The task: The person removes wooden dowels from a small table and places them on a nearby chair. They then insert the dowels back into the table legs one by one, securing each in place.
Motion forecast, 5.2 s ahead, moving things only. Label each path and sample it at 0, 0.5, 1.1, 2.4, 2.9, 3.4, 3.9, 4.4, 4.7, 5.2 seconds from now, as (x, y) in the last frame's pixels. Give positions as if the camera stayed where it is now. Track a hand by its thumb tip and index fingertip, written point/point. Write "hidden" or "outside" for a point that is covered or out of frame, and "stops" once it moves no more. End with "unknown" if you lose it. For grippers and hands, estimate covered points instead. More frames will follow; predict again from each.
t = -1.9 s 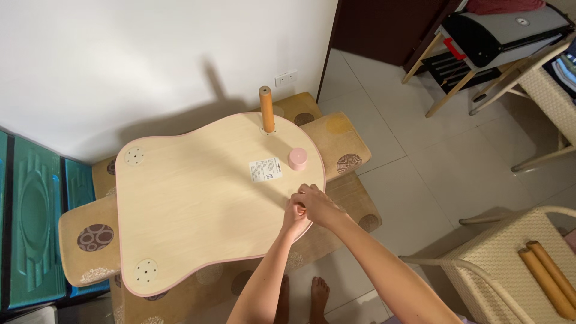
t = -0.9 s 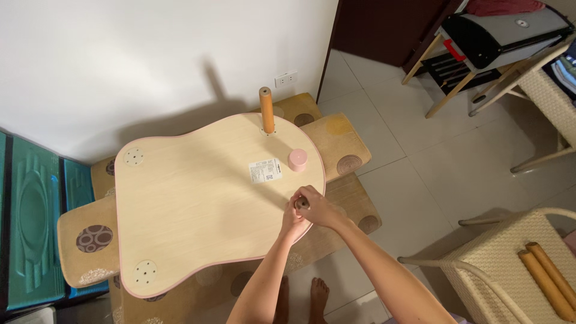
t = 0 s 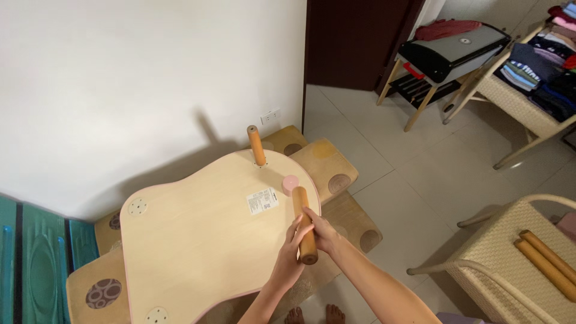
wooden dowel table leg: (304, 225) (335, 214) (495, 243) outside outside outside outside hidden hidden hidden
left hand: (311, 254)/(312, 228) (338, 242)/(333, 221) (468, 271)/(463, 243) outside outside outside outside outside outside outside
right hand: (306, 206)/(297, 215) (339, 205)/(340, 195) (506, 240)/(503, 229) outside outside outside outside outside outside outside/(262, 303)

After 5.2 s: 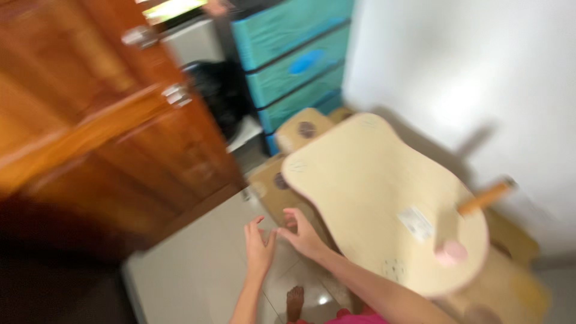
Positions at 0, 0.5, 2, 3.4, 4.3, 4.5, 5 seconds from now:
wooden dowel table leg: (485, 197) (485, 197) (503, 191) (503, 173) (490, 179) (483, 190) (483, 191)
left hand: (274, 232)/(262, 218) (384, 230)/(387, 212) (476, 218)/(480, 215) (405, 232)/(423, 220) (396, 228)/(419, 223) (440, 230)/(438, 203) (464, 219)/(463, 204)
right hand: (280, 231)/(286, 211) (398, 236)/(413, 233) (485, 189)/(494, 189) (478, 181)/(493, 189) (474, 199)/(465, 184) (463, 195)/(481, 196) (467, 206)/(469, 193)

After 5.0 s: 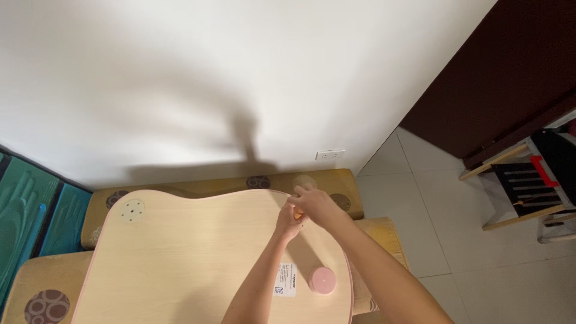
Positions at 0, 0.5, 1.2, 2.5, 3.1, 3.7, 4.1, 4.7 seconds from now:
right hand: (302, 213)/(293, 202) (298, 210)/(298, 194) (292, 204)/(305, 195) (302, 207)/(295, 196) (304, 209)/(295, 202) (306, 209)/(295, 197) (296, 206)/(308, 199) (299, 204)/(315, 192)

